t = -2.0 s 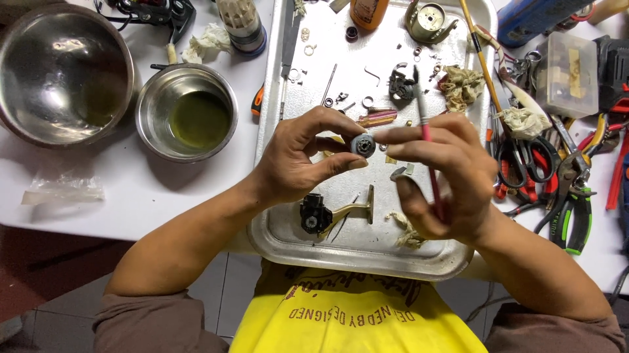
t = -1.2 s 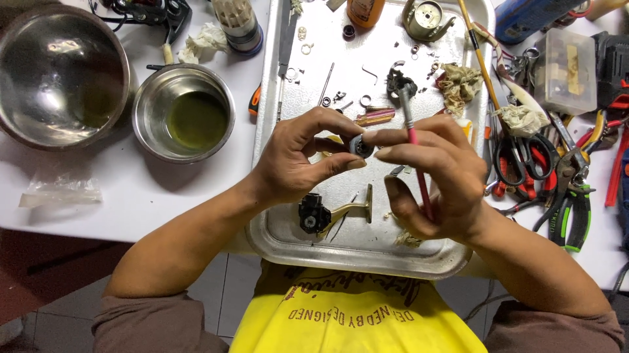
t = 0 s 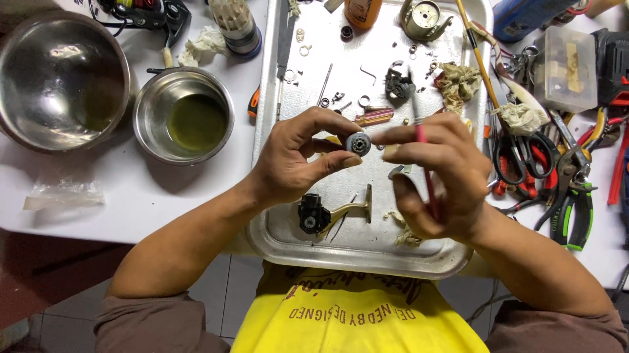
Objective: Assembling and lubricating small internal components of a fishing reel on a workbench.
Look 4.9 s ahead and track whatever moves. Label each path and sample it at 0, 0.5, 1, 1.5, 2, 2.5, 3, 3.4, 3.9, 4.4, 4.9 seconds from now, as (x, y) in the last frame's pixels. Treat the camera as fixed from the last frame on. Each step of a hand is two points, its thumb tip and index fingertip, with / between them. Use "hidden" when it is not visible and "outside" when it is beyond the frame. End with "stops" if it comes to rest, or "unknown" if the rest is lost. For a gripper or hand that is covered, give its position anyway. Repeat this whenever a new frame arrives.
small pink-handled brush: (423, 144) (430, 143) (431, 145) (419, 149) (448, 148) (421, 151) (443, 148) (421, 150) (442, 151) (443, 154) (424, 147)
right hand: (404, 180)/(393, 163) (407, 180)/(398, 162) (414, 193)/(403, 165) (398, 176)/(400, 167) (425, 181)/(435, 165) (393, 184)/(408, 167) (409, 178)/(427, 168) (390, 181)/(411, 170) (419, 166)/(427, 165) (427, 172)/(432, 174) (396, 172)/(409, 166)

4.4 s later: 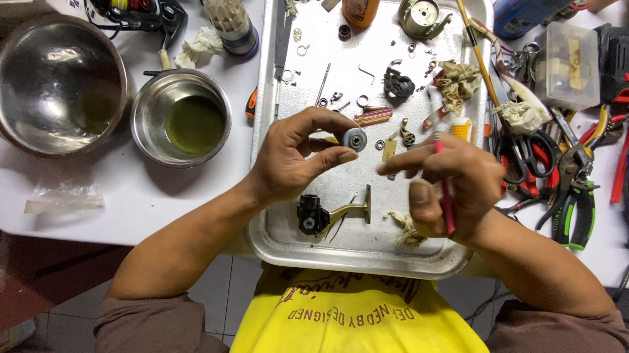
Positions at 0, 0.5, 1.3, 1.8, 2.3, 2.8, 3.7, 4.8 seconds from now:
round grey metal drive gear: (355, 139) (354, 142) (352, 139) (355, 146) (358, 149) (357, 149) (356, 154) (358, 157)
small pink-handled brush: (440, 157) (421, 150) (453, 164) (447, 165) (432, 181) (428, 192) (449, 170) (464, 171)
left hand: (353, 157)/(353, 127) (352, 156)/(353, 127) (348, 155)/(350, 126) (354, 160)/(356, 132) (358, 162)/(360, 138) (356, 166)/(358, 137) (351, 166)/(358, 142) (352, 167)/(361, 144)
right hand: (424, 174)/(429, 177) (393, 175)/(406, 168) (411, 166)/(397, 156) (404, 162)/(390, 147) (395, 168)/(388, 157) (396, 178)/(383, 170) (421, 171)/(404, 164) (443, 170)/(420, 151)

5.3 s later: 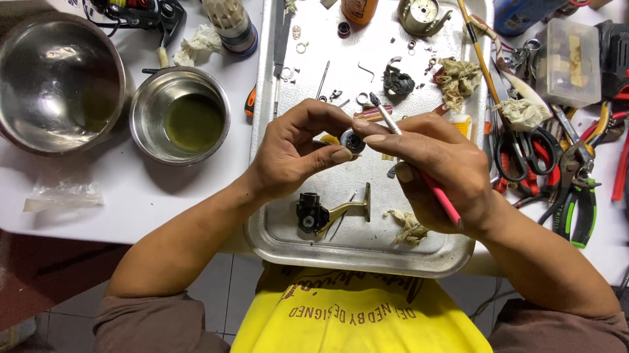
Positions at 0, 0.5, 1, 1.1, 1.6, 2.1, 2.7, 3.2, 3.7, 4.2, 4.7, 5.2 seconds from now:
small pink-handled brush: (417, 162) (448, 150) (439, 143) (421, 141) (420, 148) (442, 142) (448, 142) (417, 147) (440, 149) (449, 138) stops
left hand: (347, 155)/(348, 123) (347, 150)/(348, 124) (349, 150)/(351, 122) (349, 152)/(354, 123) (347, 146)/(350, 119) (348, 147)/(351, 121) (347, 145)/(350, 120) stops
right hand: (400, 155)/(382, 138) (435, 159)/(412, 142) (413, 155)/(405, 145) (399, 150)/(386, 132) (387, 165)/(376, 142) (401, 158)/(395, 155) (413, 158)/(402, 162) (381, 169)/(378, 161) (414, 158)/(393, 168) (414, 152)/(409, 161) (405, 163)/(403, 169) (405, 162)/(402, 166)

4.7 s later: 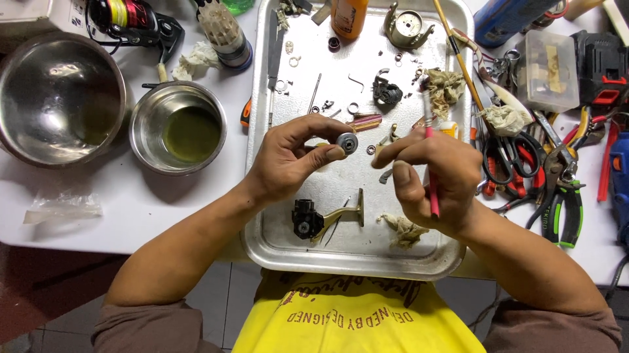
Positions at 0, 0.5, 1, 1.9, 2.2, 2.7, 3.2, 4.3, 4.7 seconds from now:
small pink-handled brush: (429, 145) (430, 145) (416, 156) (409, 154) (413, 150) (424, 157) (405, 154) (424, 154) (422, 153)
right hand: (392, 166)/(391, 173) (391, 166)/(390, 170) (386, 177)/(383, 180) (373, 177)/(373, 171) (377, 166)/(375, 166) (394, 176)/(391, 184) (369, 172)/(370, 167) (389, 170)/(387, 176) (386, 168)/(382, 170)

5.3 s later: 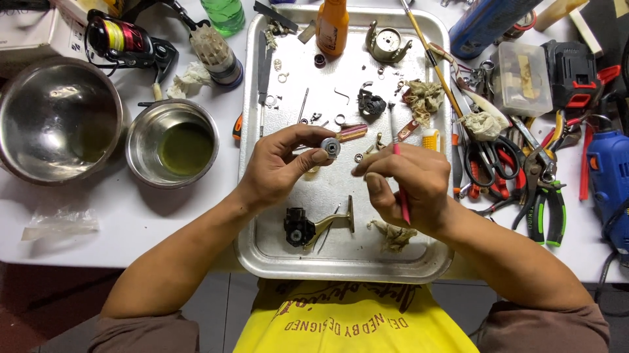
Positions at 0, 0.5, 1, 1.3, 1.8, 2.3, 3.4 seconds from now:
round grey metal drive gear: (330, 147) (332, 149) (323, 138) stops
small pink-handled brush: (399, 162) (389, 159) (379, 143) (368, 180) (367, 178) (367, 175) (347, 177)
left hand: (325, 151)/(333, 134) (327, 152)/(335, 134) (317, 141)/(324, 125) (318, 142)/(324, 126) (318, 142)/(325, 125) (318, 140)/(323, 124) (314, 138)/(319, 123)
right hand: (370, 176)/(367, 182) (357, 174)/(353, 169) (370, 161)/(365, 150) (382, 185)/(373, 179) (365, 188)/(384, 187) (373, 188)/(383, 192) (362, 184)/(363, 183)

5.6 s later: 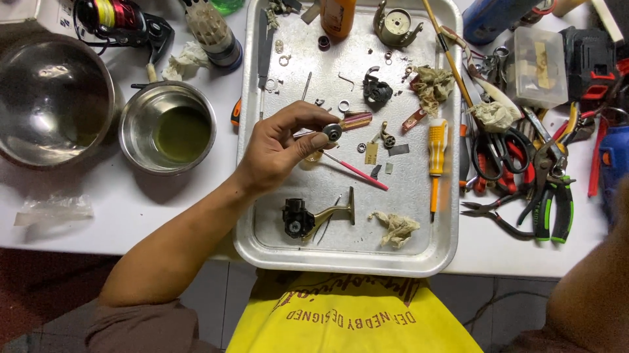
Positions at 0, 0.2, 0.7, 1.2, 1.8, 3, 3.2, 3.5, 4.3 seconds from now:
round grey metal drive gear: (332, 132) (331, 133) (331, 138) (338, 150) (345, 154) (294, 111) (293, 100) (290, 97) (288, 95)
small pink-handled brush: (352, 169) (352, 169) (348, 164) (387, 133) (382, 132) (358, 117) (354, 138) (336, 138) (325, 127)
left hand: (325, 135)/(335, 117) (324, 140)/(334, 122) (326, 143)/(324, 106) (338, 162)/(326, 108) (340, 171)/(332, 118) (283, 114)/(288, 93) (282, 106)/(286, 87) (279, 99)/(285, 82) (276, 100)/(283, 80)

